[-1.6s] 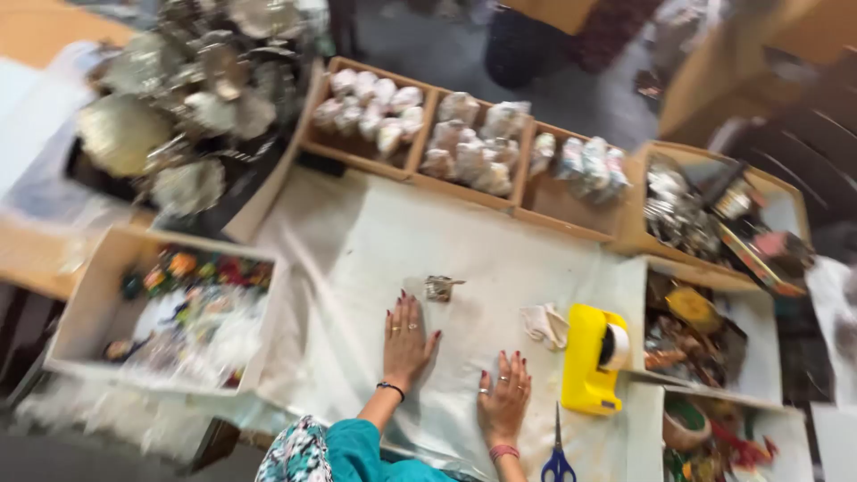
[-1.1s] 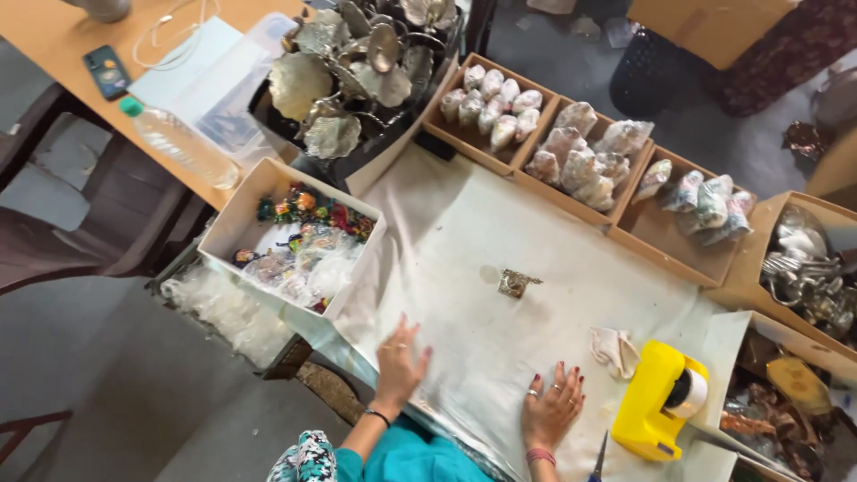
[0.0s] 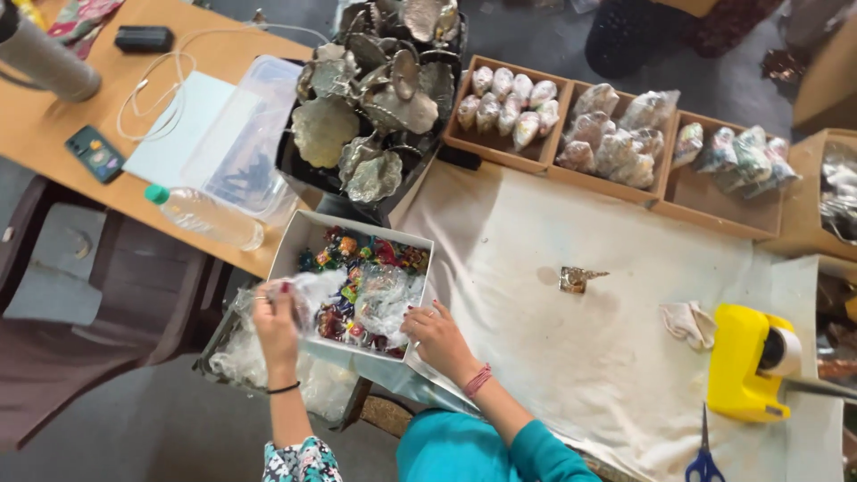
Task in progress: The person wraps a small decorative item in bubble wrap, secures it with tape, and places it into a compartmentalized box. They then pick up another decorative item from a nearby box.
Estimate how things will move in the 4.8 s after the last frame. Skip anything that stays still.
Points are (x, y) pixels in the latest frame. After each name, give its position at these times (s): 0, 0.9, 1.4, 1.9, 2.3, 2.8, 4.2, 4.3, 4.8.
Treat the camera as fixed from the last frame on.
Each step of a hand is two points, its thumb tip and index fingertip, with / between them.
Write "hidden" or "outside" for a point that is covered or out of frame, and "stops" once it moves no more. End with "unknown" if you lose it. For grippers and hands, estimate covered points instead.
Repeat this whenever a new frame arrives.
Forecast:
small bubble wrap piece: (308, 292) (519, 349) (559, 376) (535, 363) (530, 374) (381, 252) (353, 250) stops
large bubble wrap sheet: (382, 297) (382, 297) (382, 297) (382, 297) (382, 297) (382, 297) (424, 304) (439, 315) (451, 344)
crumpled whitish plastic wrap: (394, 316) (394, 316) (394, 316) (394, 316) (394, 316) hidden (405, 291) (413, 304) (393, 288)
left hand: (292, 289)/(295, 287) (477, 327)/(485, 324) (517, 345)/(527, 351) (490, 350)/(494, 328) (526, 378)/(521, 361) (395, 264)/(393, 257) (442, 342)/(446, 316) (455, 350)/(460, 327) (394, 296)/(378, 291)
right hand: (412, 334)/(405, 329) (574, 357)/(569, 341) (605, 375)/(590, 355) (582, 359)/(586, 349) (562, 387)/(554, 376) (566, 364)/(559, 357) (506, 318)/(488, 312) (487, 334)/(481, 308) (490, 361)/(493, 332)

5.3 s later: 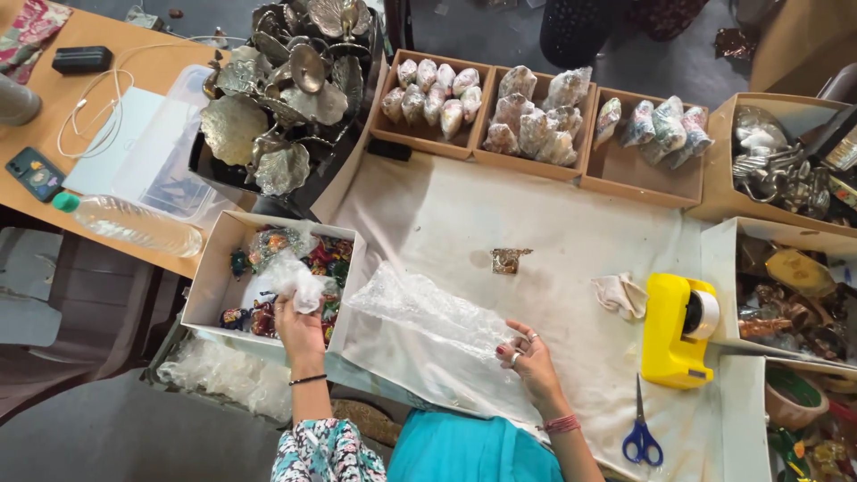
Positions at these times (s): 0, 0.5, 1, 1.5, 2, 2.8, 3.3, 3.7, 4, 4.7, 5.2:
large bubble wrap sheet: (431, 313) (449, 304) (453, 298) (512, 296) (519, 317) (498, 328) (501, 314) (500, 322) (490, 316) (514, 325) (501, 305)
crumpled whitish plastic wrap: (292, 283) (403, 318) (481, 332) (420, 301) (326, 270) (337, 279) stops
left hand: (292, 295)/(288, 287) (407, 330)/(413, 314) (435, 314)/(443, 316) (433, 340)/(449, 302) (309, 287)/(306, 275) (356, 295)/(349, 279) (464, 313)/(471, 314) (449, 305)/(454, 314) (435, 297)/(441, 311) (454, 315)/(444, 305) (452, 318)/(449, 315)
right hand: (501, 350)/(508, 323) (483, 342)/(483, 318) (533, 339)/(535, 324) (574, 334)/(563, 315) (574, 334)/(564, 322) (542, 344)/(543, 323) (550, 335)/(542, 323) (551, 330)/(539, 328) (542, 333)/(526, 336) (578, 329)/(586, 328) (575, 343)/(575, 317)

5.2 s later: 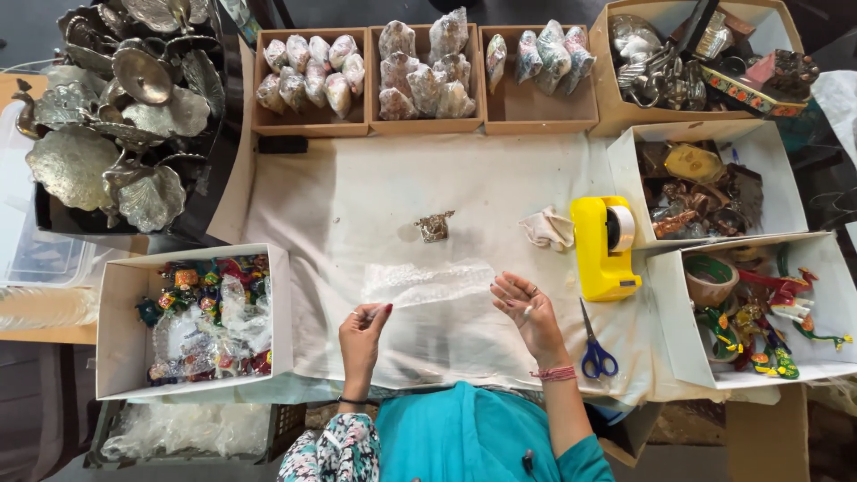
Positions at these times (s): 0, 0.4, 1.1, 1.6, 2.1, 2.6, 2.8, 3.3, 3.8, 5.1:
large bubble wrap sheet: (431, 285) (447, 328) (426, 345) (426, 344) (439, 346) (435, 350) (440, 350) (435, 352) (442, 356) (439, 357)
left hand: (388, 311)/(386, 308) (379, 311)/(387, 321) (386, 314)/(395, 324) (399, 319)/(401, 323) (417, 329)/(419, 326) (411, 324)/(413, 323) (418, 328)/(420, 326) (440, 356)/(442, 344) (448, 371)/(456, 342) (443, 365)/(448, 362)
right hand: (511, 301)/(507, 275) (514, 291)/(515, 289) (447, 333)/(441, 310) (442, 331)/(441, 323) (456, 314)/(453, 317) (447, 326)/(447, 331) (455, 316)/(455, 327) (459, 320)/(456, 330) (463, 324)/(460, 330) (462, 338)/(463, 331)

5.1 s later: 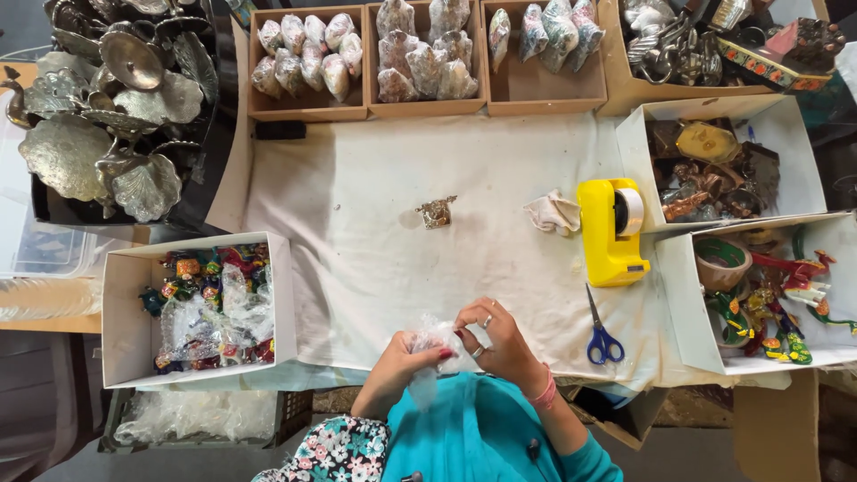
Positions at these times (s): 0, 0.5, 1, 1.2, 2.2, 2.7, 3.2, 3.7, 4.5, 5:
large bubble wrap sheet: (439, 351) (434, 345) (430, 345) (437, 348) (452, 360) (441, 358) (435, 357) (443, 381) (452, 361) (448, 349)
left hand: (443, 358)/(448, 354) (449, 366)/(449, 362) (441, 345)/(436, 336) (445, 359)/(451, 348) (467, 392)/(468, 385) (456, 389)/(455, 379) (472, 400)/(476, 390) (473, 421)/(484, 411) (458, 346)/(455, 338) (468, 358)/(465, 359)
right hand: (462, 331)/(462, 325) (459, 341)/(454, 338) (462, 334)/(459, 332) (461, 329)/(460, 331) (485, 308)/(481, 316) (492, 312)/(479, 316) (473, 322)/(470, 319) (470, 330)/(469, 331) (463, 335)/(463, 335) (470, 367)/(452, 332)

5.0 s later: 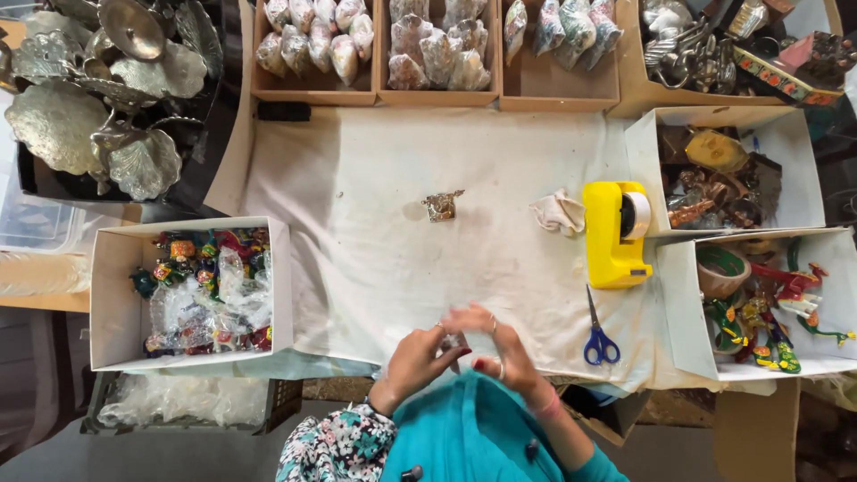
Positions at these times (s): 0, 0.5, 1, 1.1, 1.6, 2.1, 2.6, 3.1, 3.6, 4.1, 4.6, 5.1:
large bubble wrap sheet: (445, 343) (415, 309) (436, 322) (437, 314) (446, 263) (442, 251) (438, 260) (435, 267) (429, 273) (425, 264) (430, 264) (420, 260)
left hand: (464, 352)/(461, 353) (398, 280)/(412, 279) (433, 296)/(463, 286) (431, 286)/(463, 275) (382, 248)/(395, 245) (396, 265)/(400, 258) (386, 274)/(383, 269) (382, 271)/(382, 273) (377, 270)/(376, 270) (400, 275)/(390, 260) (446, 276)/(449, 250) (455, 284)/(448, 247)
right hand: (469, 362)/(452, 326) (472, 313)/(472, 300) (466, 344)/(436, 286) (464, 349)/(431, 304) (506, 269)/(506, 262) (498, 244)/(512, 234) (479, 263)/(495, 242) (484, 264)/(478, 258) (474, 270)/(484, 273) (467, 278)/(466, 260) (481, 292)/(482, 269) (488, 269)/(493, 256)

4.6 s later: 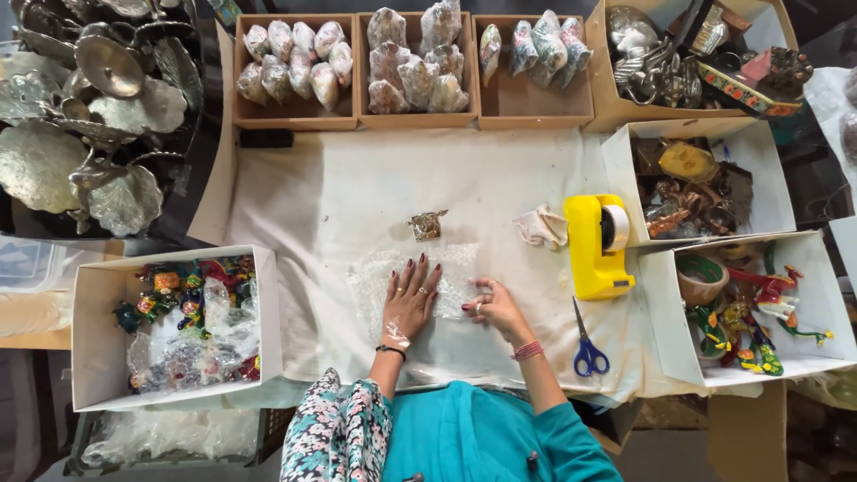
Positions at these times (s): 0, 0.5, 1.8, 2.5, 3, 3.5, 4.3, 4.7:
small metal figurine: (426, 225) (426, 225) (465, 229) (416, 273) (414, 276) stops
left hand: (435, 293)/(438, 266) (445, 300)/(437, 264) (441, 286)/(401, 252) (418, 305)/(396, 276) (419, 309)/(385, 277) (418, 313)/(384, 278) (420, 339)/(388, 300) (394, 333)/(393, 314)
right hand: (471, 307)/(471, 284) (477, 285)/(481, 271) (472, 225)/(476, 218) (435, 277)/(419, 253) (441, 281)/(423, 258) (437, 281)/(426, 275) (439, 285)/(440, 259) (462, 283)/(467, 265)

